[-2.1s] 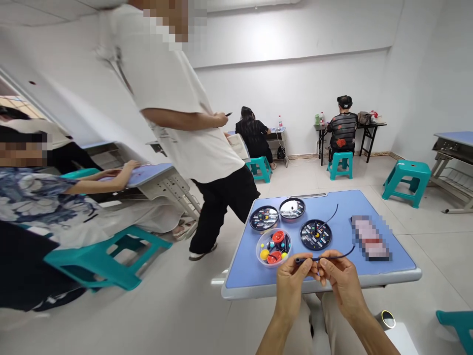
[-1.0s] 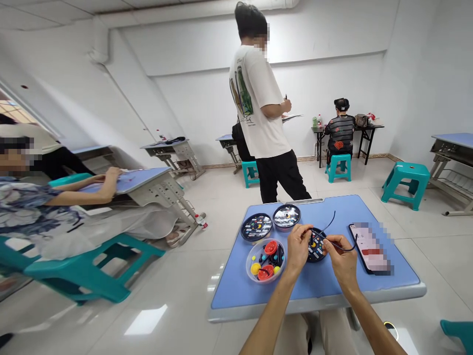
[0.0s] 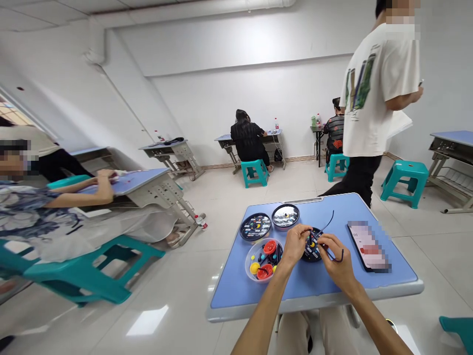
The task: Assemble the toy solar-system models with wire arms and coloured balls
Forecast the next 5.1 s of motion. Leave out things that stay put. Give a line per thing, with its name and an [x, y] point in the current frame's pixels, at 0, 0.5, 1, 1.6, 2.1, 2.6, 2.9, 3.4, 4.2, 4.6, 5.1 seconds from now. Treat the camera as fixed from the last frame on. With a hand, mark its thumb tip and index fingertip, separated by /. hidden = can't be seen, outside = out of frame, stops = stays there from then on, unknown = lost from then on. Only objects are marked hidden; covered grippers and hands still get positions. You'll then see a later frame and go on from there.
black wire arm with connector: [327, 253] [329, 253] [327, 260] [328, 263] [331, 264] stops
left hand: [308, 232]/[315, 230] [308, 232]/[316, 231] [308, 236]/[315, 235] [308, 243]/[313, 245] [306, 244]/[311, 241] [244, 267]/[251, 263] [246, 276]/[253, 271] [247, 277]/[254, 271] [269, 260]/[278, 263] [271, 259]/[276, 262] [257, 251]/[260, 251]
right hand: [321, 246]/[316, 244] [322, 245]/[315, 241] [322, 253]/[309, 246] [344, 266]/[315, 252] [343, 248]/[331, 240] [284, 255]/[279, 261] [279, 256]/[275, 264] [271, 257]/[269, 265] [275, 240]/[280, 248] [278, 238]/[279, 244] [270, 240]/[273, 245]

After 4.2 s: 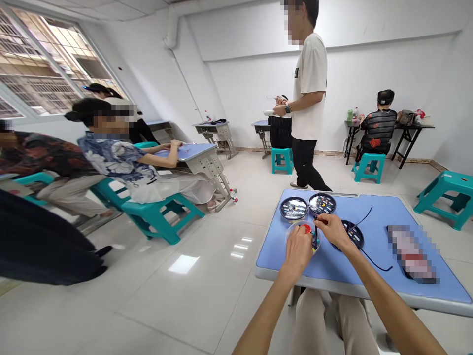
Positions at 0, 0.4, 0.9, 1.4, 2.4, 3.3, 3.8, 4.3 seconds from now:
thin bent black wire: [316, 234] [318, 232] [314, 230] [315, 231] [312, 237] [331, 259] [341, 247] [344, 245]
black plastic arm connector: hidden hidden [299, 225] [295, 225] [302, 231] [317, 247] [307, 250] [310, 261]
left hand: [307, 238]/[314, 243] [308, 238]/[313, 241] [303, 227]/[302, 228] [296, 225]/[298, 223] [303, 235]/[306, 232] [312, 248]/[313, 245] [309, 250]/[309, 250] [310, 263]/[308, 259]
right hand: [315, 222]/[320, 229] [319, 220]/[319, 226] [314, 221]/[314, 225] [312, 220]/[313, 226] [311, 229]/[307, 228] [332, 248]/[330, 252] [341, 242]/[336, 247] [341, 242]/[338, 247]

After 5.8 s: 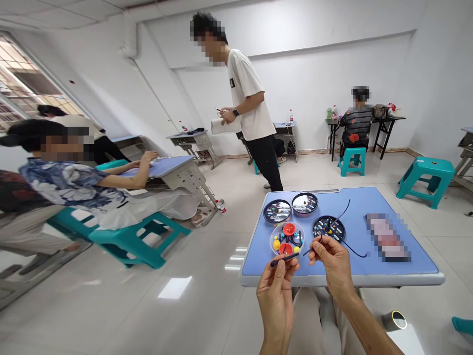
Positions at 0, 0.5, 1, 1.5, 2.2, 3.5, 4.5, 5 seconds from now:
thin bent black wire: [318, 244] [339, 244] [341, 243] [346, 257] [346, 253] [337, 244] [340, 250] [345, 256]
black plastic arm connector: [285, 259] [301, 254] [303, 251] [312, 256] [302, 254] [304, 255] [305, 254] [305, 259]
left hand: [283, 261]/[282, 258] [301, 257]/[298, 254] [304, 254]/[300, 251] [312, 257]/[311, 254] [302, 256]/[300, 253] [304, 257]/[302, 254] [306, 255]/[303, 254] [306, 256]/[305, 257]
right hand: [314, 241]/[313, 243] [333, 237]/[330, 244] [339, 235]/[333, 244] [331, 244]/[331, 250] [331, 241]/[326, 240] [334, 237]/[331, 246] [329, 245]/[326, 249] [326, 244]/[324, 255]

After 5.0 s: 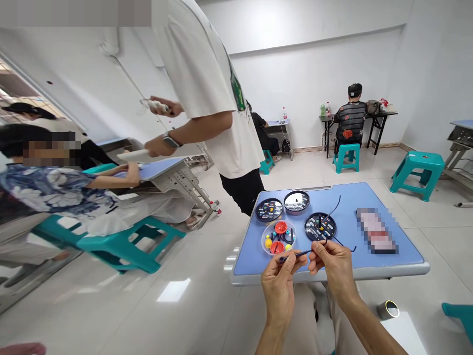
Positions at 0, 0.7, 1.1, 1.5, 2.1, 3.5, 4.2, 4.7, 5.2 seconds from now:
thin bent black wire: [331, 251] [332, 251] [329, 242] [339, 209] [314, 194] [311, 215] hidden hidden hidden
black plastic arm connector: [293, 256] [302, 254] [313, 231] [319, 216] [319, 212] [317, 225] hidden hidden hidden
left hand: [293, 254]/[293, 255] [298, 251]/[298, 250] [313, 225]/[316, 223] [317, 211]/[320, 210] [320, 208]/[320, 210] [319, 215]/[319, 225] [281, 241]/[288, 242] [280, 241]/[286, 242] [277, 237]/[282, 239]
right hand: [312, 241]/[312, 252] [317, 243]/[317, 252] [321, 243]/[316, 240] [330, 209]/[332, 215] [312, 200]/[316, 205] [320, 222]/[319, 226] [301, 229]/[299, 236] [291, 230]/[291, 235] [290, 226]/[288, 230]

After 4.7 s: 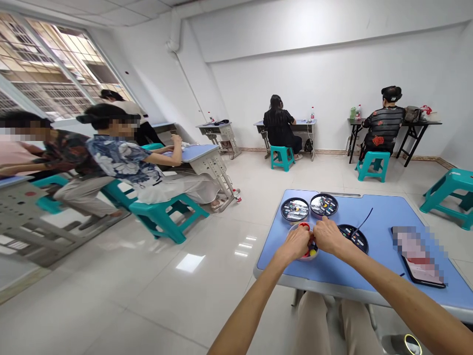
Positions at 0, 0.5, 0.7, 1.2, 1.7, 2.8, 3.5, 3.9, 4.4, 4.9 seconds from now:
thin bent black wire: hidden [315, 239] [315, 237] [316, 234] [330, 232] [336, 245] [347, 259] [355, 260] [385, 275] [388, 278]
black plastic arm connector: hidden hidden [306, 228] [306, 227] [314, 231] [307, 253] [319, 269] [324, 269] [330, 279] [338, 278]
left hand: [305, 243]/[311, 245] [304, 238]/[310, 242] [305, 230]/[306, 233] [312, 225]/[311, 233] [314, 234]/[316, 238] [310, 253]/[311, 251] [316, 273]/[318, 264] [326, 273]/[326, 265] [328, 281]/[329, 275] [338, 281]/[338, 275]
right hand: [318, 234]/[317, 239] [318, 230]/[315, 234] [318, 228]/[311, 230] [320, 229]/[321, 235] [335, 236]/[339, 239] [331, 243]/[331, 249] [347, 248]/[345, 257] [352, 257]/[349, 253] [373, 269]/[365, 274] [377, 270]/[370, 275]

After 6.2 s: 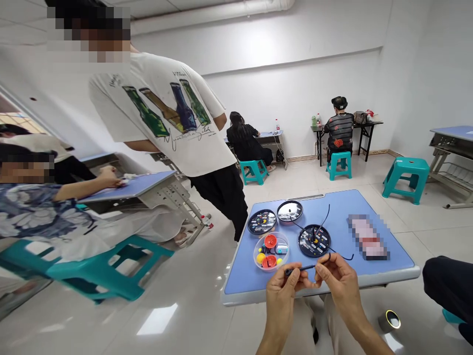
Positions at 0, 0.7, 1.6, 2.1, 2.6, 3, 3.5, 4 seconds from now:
thin bent black wire: [333, 260] [330, 227] [321, 246] [314, 247] [315, 255] [315, 259] stops
black plastic arm connector: [301, 269] [313, 225] [315, 233] [313, 234] [313, 239] [313, 247] stops
left hand: [300, 269]/[302, 267] [310, 226]/[315, 222] [311, 228]/[319, 229] [310, 234]/[315, 239] [309, 237]/[317, 235] [265, 236]/[269, 238] [258, 256]/[265, 261] [264, 251]/[271, 255]
right hand: [317, 264]/[319, 268] [326, 226]/[329, 230] [318, 242]/[313, 243] [315, 249]/[306, 249] [324, 255]/[307, 246] [304, 269]/[298, 266] [278, 247]/[275, 255] [279, 245]/[276, 250]

